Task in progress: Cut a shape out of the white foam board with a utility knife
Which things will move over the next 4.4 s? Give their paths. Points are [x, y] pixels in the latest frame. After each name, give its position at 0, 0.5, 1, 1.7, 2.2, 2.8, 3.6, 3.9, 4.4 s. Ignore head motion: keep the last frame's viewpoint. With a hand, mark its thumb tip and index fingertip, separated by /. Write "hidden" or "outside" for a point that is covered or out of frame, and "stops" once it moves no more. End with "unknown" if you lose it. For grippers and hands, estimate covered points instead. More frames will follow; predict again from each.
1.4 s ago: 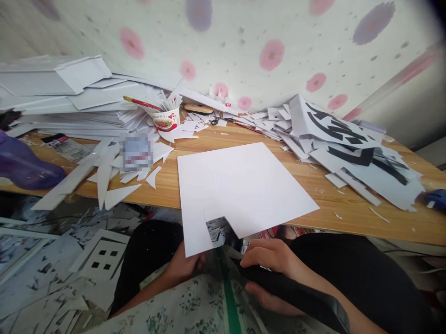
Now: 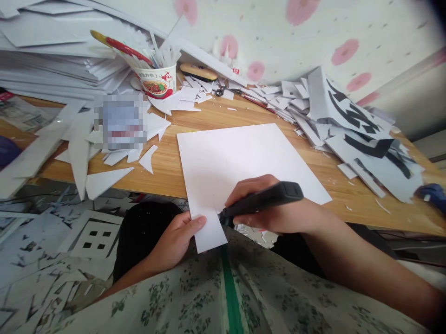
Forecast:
white foam board: [240, 167] [240, 168] [241, 171] [248, 175] [267, 178] [291, 183] [302, 189] [298, 190] [278, 185]
black utility knife: [259, 201] [252, 202] [264, 226] [324, 274] [376, 268] [445, 259] [444, 264] outside [405, 257]
left hand: [205, 217]/[210, 221] [208, 217]/[210, 225] [208, 217]/[211, 224] [210, 218]/[215, 214] [195, 214]/[192, 213] [216, 213]/[215, 226] [221, 236]/[222, 224] [220, 315]/[238, 305] [193, 229]/[194, 228]
right hand: [239, 223]/[228, 215] [233, 222]/[223, 217] [239, 235]/[223, 232] [268, 267]/[255, 253] unknown

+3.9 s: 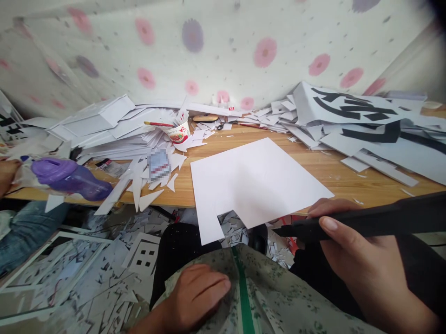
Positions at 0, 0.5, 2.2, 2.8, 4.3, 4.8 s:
white foam board: [251, 183] [243, 183] [239, 168] [239, 166] [235, 164] [235, 164]
black utility knife: [362, 222] [353, 227] [319, 213] [306, 205] hidden [320, 205]
left hand: [216, 292]/[230, 286] [197, 225]/[201, 229] [208, 225]/[210, 227] [211, 206]/[218, 201] unknown
right hand: [318, 218]/[315, 215] [316, 219]/[311, 219] [293, 207]/[290, 203] [295, 205]/[290, 199] unknown

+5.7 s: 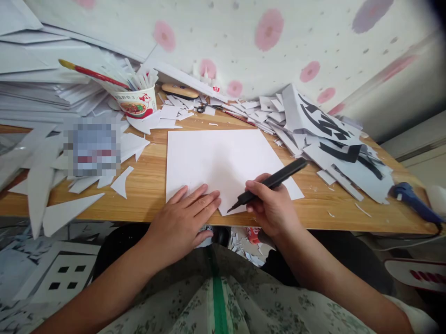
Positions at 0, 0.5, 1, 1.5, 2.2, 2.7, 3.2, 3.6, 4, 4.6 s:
black utility knife: [268, 184] [258, 184] [261, 185] [261, 183] [268, 180] [279, 175] [284, 173] [294, 173] [301, 174] [314, 182]
left hand: [211, 227]/[222, 201] [198, 218]/[222, 201] [200, 216]/[222, 203] [194, 218]/[223, 202] [193, 218]/[222, 202] [192, 218]/[222, 201] [191, 217]/[221, 202] [187, 218]/[220, 202] [193, 217]/[220, 201] [192, 217]/[219, 201]
right hand: [246, 181]/[256, 188] [235, 185]/[245, 190] [232, 189]/[241, 194] [235, 186]/[243, 191] [243, 183]/[252, 187] [253, 178]/[263, 183] [263, 175]/[271, 179] [272, 173]/[279, 176] [280, 172]/[287, 177] [291, 175]/[299, 183]

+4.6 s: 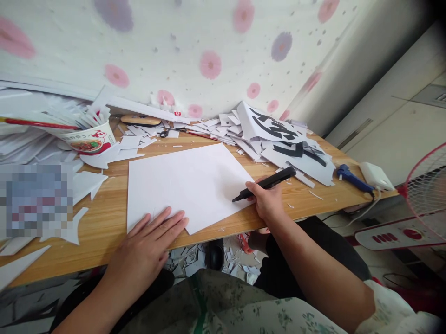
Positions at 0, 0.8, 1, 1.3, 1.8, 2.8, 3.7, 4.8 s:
white foam board: [190, 186] [190, 186] [190, 186] [190, 186] [190, 186] [200, 189] [199, 199] [197, 210]
black utility knife: [266, 184] [287, 199] [289, 200] [306, 201] [324, 213] [257, 178] [260, 188] [264, 188]
right hand: [246, 182]/[255, 187] [265, 189]/[270, 198] [267, 190]/[271, 196] [282, 193]/[288, 196] [297, 201]/[303, 204] [262, 188]/[262, 186] [264, 200]/[262, 198] [261, 175]/[254, 185]

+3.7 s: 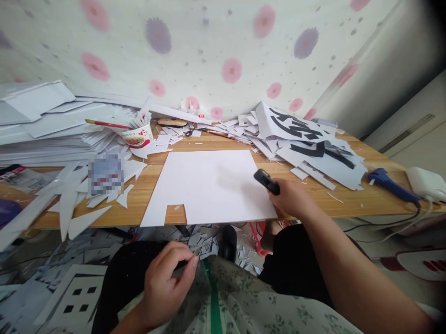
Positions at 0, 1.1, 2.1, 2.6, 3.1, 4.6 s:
white foam board: [211, 186] [207, 192] [205, 190] [205, 191] [203, 191] [209, 193]
black utility knife: [268, 183] [270, 181] [275, 182] [284, 209] [288, 222] [300, 229]
left hand: [196, 254]/[197, 258] [223, 225]/[228, 230] [215, 232]/[213, 233] [206, 238]/[202, 234] [205, 238]/[200, 233] [202, 228]/[199, 238]
right hand: [272, 194]/[270, 193] [267, 169]/[261, 179] [267, 174]/[268, 179] [261, 210]/[269, 210] [259, 221]/[268, 222] [279, 231]/[279, 228]

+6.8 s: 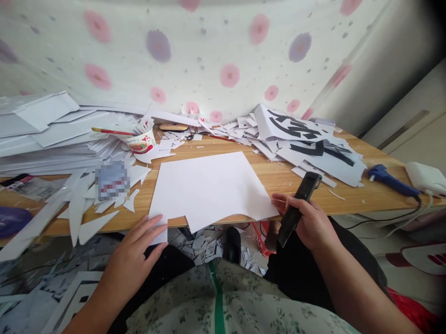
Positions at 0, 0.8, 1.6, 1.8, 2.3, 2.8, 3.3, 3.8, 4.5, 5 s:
black utility knife: [298, 209] [275, 214] [253, 232] [251, 231] [247, 238] [247, 242] [249, 252] [248, 260] [250, 268] [244, 276]
left hand: [164, 241]/[167, 226] [209, 233]/[217, 220] [211, 227]/[219, 218] [211, 228]/[219, 217] [211, 226]/[219, 216] stops
right hand: [287, 197]/[285, 200] [249, 210]/[258, 204] [232, 221]/[232, 213] [229, 222]/[229, 213] [229, 223]/[228, 218] [230, 227]/[228, 223] [231, 233]/[229, 230] [233, 239]/[229, 235] [236, 246]/[233, 243] [237, 262]/[234, 269]

